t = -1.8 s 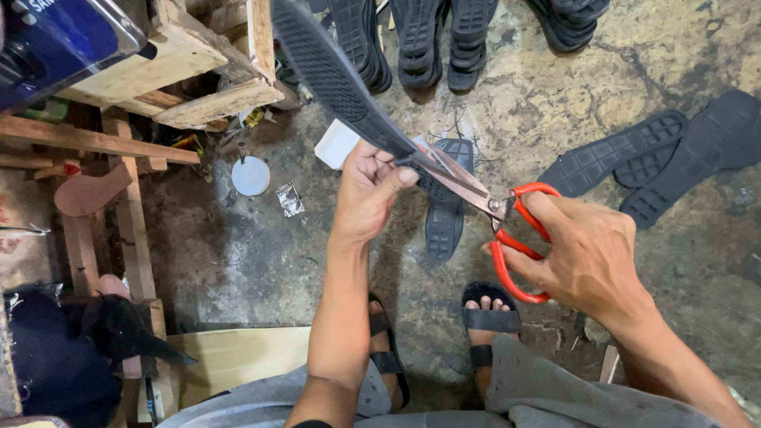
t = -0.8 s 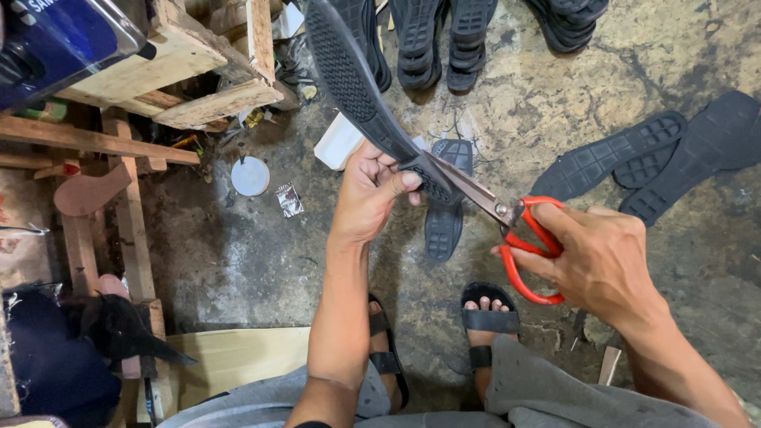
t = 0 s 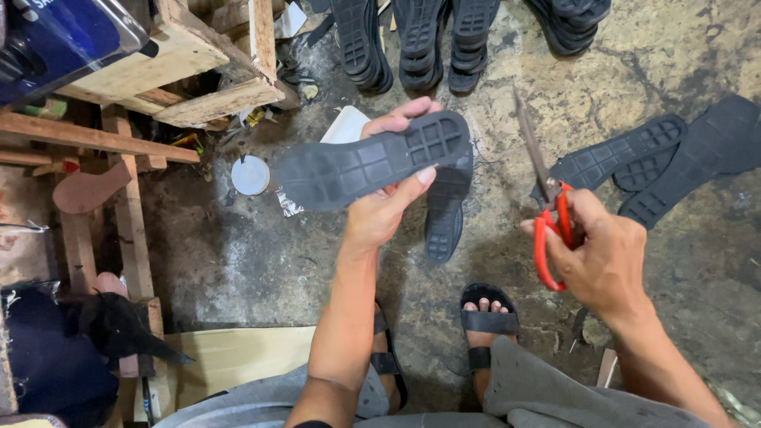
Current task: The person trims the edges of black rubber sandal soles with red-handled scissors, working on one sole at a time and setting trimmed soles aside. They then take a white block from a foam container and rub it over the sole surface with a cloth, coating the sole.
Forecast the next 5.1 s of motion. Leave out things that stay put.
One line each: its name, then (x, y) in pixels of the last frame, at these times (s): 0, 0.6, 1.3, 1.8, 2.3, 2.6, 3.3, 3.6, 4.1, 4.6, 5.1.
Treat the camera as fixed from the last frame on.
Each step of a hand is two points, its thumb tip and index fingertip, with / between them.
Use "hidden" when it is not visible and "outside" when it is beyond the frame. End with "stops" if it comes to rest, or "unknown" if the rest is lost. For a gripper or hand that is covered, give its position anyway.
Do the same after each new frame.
red-handled scissors: (549, 194) (519, 186) (686, 180) (625, 152) (551, 190) (547, 193) (507, 185) (513, 198) (533, 197) (500, 200) (501, 210)
black rubber sandal sole: (371, 162) (397, 176) (483, 183) (464, 200) stops
black rubber sandal sole: (609, 157) (609, 157) (609, 157) (589, 156) (502, 198) (460, 188) (470, 185) (454, 170) (441, 168) (462, 177) (443, 170)
left hand: (434, 174)/(406, 130) (451, 179)/(417, 146) (430, 219)/(430, 183) (465, 213)/(471, 191) (462, 175)/(500, 169) (447, 175)/(424, 135) (455, 182)/(436, 147) (441, 175)/(428, 141) (422, 170)/(414, 140) (447, 183)/(434, 149) (427, 173)/(419, 142)
right hand: (528, 221)/(559, 218) (505, 222)/(546, 209) (653, 188)/(679, 194) (583, 165)/(617, 162) (510, 240)/(534, 219) (517, 226)/(543, 219) (474, 244)/(524, 176) (485, 250)/(541, 209) (509, 249)/(558, 218) (469, 254)/(524, 194) (483, 259)/(536, 219)

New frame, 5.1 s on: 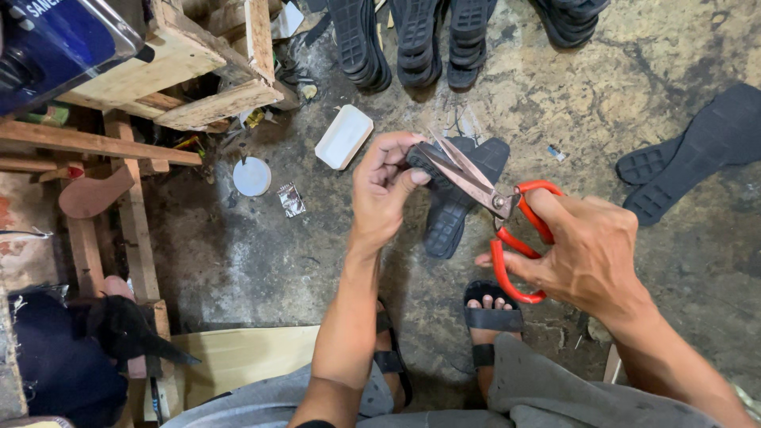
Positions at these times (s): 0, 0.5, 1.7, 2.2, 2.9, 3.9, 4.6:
red-handled scissors: (502, 207) (507, 209) (566, 193) (496, 194) (519, 201) (491, 219) (553, 185)
black rubber sandal sole: (438, 169) (430, 164) (386, 97) (383, 131) (362, 120) (406, 149) (411, 241)
left hand: (426, 171)/(418, 140) (425, 174)/(420, 144) (408, 168)/(404, 124) (427, 172)/(414, 131) (414, 169)/(397, 123) (403, 168)/(411, 142) (448, 188)/(430, 181)
right hand: (484, 257)/(537, 215) (490, 264)/(546, 223) (540, 220)/(561, 204) (470, 250)/(514, 185) (496, 251)/(532, 219) (481, 265)/(511, 233) (528, 219)/(543, 200)

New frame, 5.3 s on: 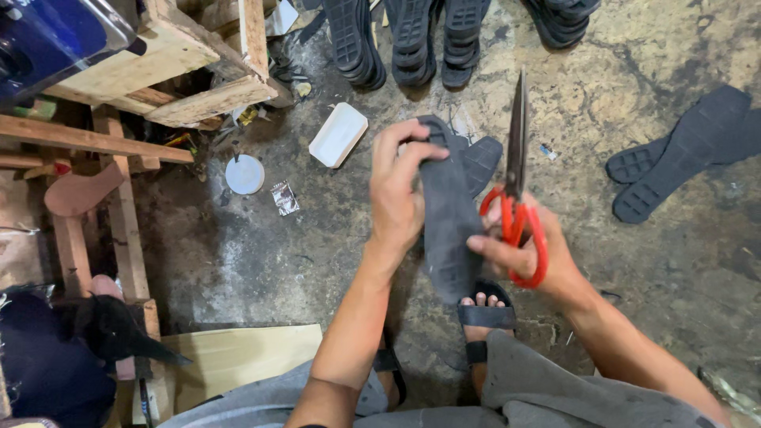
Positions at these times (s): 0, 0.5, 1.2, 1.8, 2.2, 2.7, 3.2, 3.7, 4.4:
red-handled scissors: (514, 196) (558, 165) (499, 197) (497, 199) (498, 192) (509, 193) (512, 208) (572, 175) (490, 187)
black rubber sandal sole: (449, 212) (458, 170) (428, 167) (427, 167) (441, 178) (437, 179) (428, 191) (393, 125) (398, 139)
left hand: (434, 166)/(443, 146) (459, 173)/(454, 143) (421, 162)/(409, 128) (409, 155)/(401, 123) (427, 165)/(426, 138) (423, 168)/(425, 146) (419, 185)/(424, 169) (341, 119)/(329, 124) (414, 160)/(407, 133)
right hand: (477, 245)/(496, 221) (520, 199)/(532, 192) (475, 244)/(515, 208) (477, 246)/(511, 209) (478, 238)/(513, 198) (495, 245)/(527, 197) (504, 258)/(555, 222) (546, 199)/(568, 192) (466, 240)/(506, 184)

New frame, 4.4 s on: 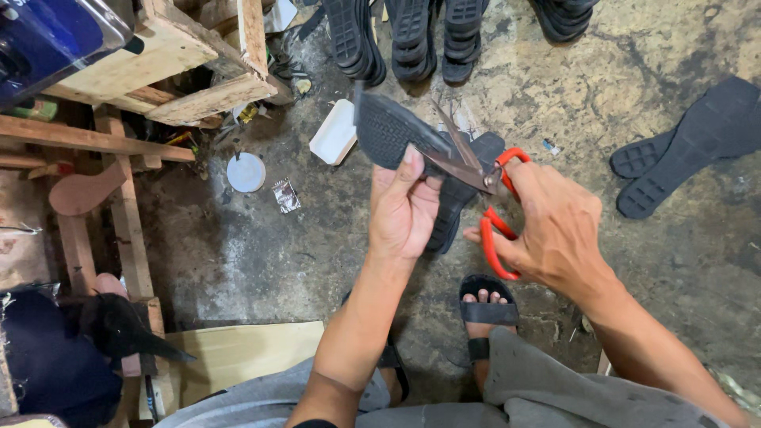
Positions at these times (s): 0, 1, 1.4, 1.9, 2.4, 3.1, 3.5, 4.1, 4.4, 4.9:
red-handled scissors: (491, 183) (492, 185) (494, 196) (489, 192) (489, 201) (488, 202) (513, 200) (489, 210) (492, 208) (507, 206)
black rubber sandal sole: (398, 136) (398, 131) (390, 122) (383, 125) (384, 126) (390, 126) (383, 123) (376, 127) (377, 124) (386, 137)
left hand: (414, 157)/(407, 129) (423, 164)/(408, 132) (417, 161)/(386, 117) (406, 156)/(380, 106) (402, 163)/(388, 114) (412, 166)/(391, 114) (398, 158)/(381, 104) (405, 156)/(387, 114) (408, 156)/(393, 117) (409, 159)/(395, 115)
right hand: (468, 236)/(507, 180) (464, 239)/(502, 176) (484, 237)/(509, 198) (471, 244)/(506, 193) (472, 246)/(521, 220) (472, 249)/(514, 216) (491, 237)/(527, 216) (477, 256)/(519, 226) (485, 250)/(519, 222) (500, 237)/(529, 226)

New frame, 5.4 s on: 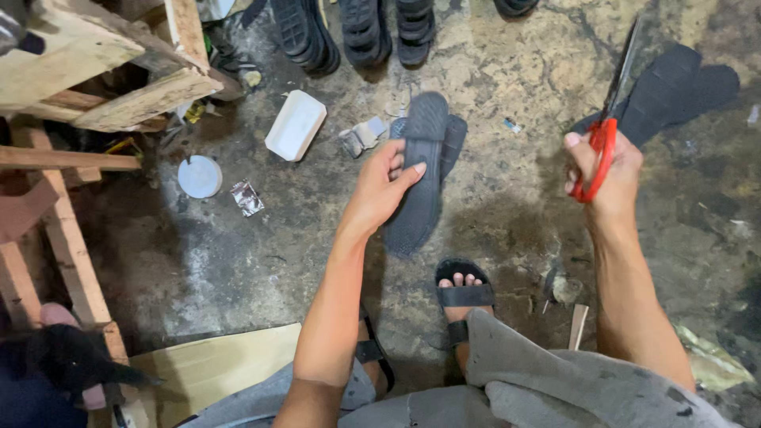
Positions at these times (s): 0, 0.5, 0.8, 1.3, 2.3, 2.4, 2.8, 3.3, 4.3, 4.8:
red-handled scissors: (604, 125) (644, 119) (672, 111) (530, 143) (506, 171) (502, 165) (467, 212) (468, 203) (475, 178) (471, 163)
black rubber sandal sole: (420, 176) (440, 158) (411, 220) stops
black rubber sandal sole: (646, 105) (649, 101) (654, 102) (432, 158) (379, 142) (374, 121) (344, 116) (350, 121) (409, 156) (409, 154)
left hand: (422, 170)/(420, 150) (430, 175)/(425, 151) (449, 179)/(451, 156) (435, 158)/(434, 140) (391, 149)/(380, 120) (415, 158)/(403, 127) (384, 142)/(367, 111) (391, 149)/(377, 123) (415, 162)/(408, 128) (415, 162)/(407, 127)
right hand: (573, 142)/(582, 154) (597, 148)/(654, 142) (636, 157)/(667, 144) (502, 190)/(519, 167) (480, 218)/(483, 211) (475, 211)/(476, 214) (465, 234)/(468, 225) (468, 225)/(487, 226) (464, 208)/(478, 192) (467, 195)/(496, 187)

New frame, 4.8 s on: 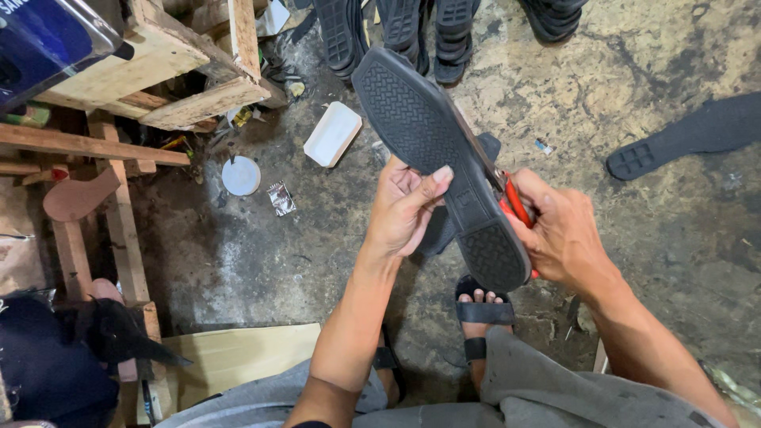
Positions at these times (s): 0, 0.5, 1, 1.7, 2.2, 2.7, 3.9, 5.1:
red-handled scissors: (499, 181) (518, 211) (490, 181) (491, 191) (493, 189) (491, 181) (507, 196) (498, 189)
black rubber sandal sole: (440, 164) (432, 173) (422, 166) (428, 168) (431, 169) (441, 177) (429, 189) (367, 131)
left hand: (443, 175)/(438, 141) (405, 151)/(399, 117) (417, 163)/(399, 124) (423, 166)/(405, 125) (423, 168)/(410, 124) (429, 169)/(423, 128) (416, 180)/(419, 162) (403, 154)/(388, 130)
right hand: (492, 211)/(523, 206) (496, 252)/(509, 238) (469, 234)/(505, 175) (469, 243)/(506, 199) (476, 238)/(514, 203) (466, 233)/(505, 185) (500, 249)/(545, 204) (484, 242)/(508, 189)

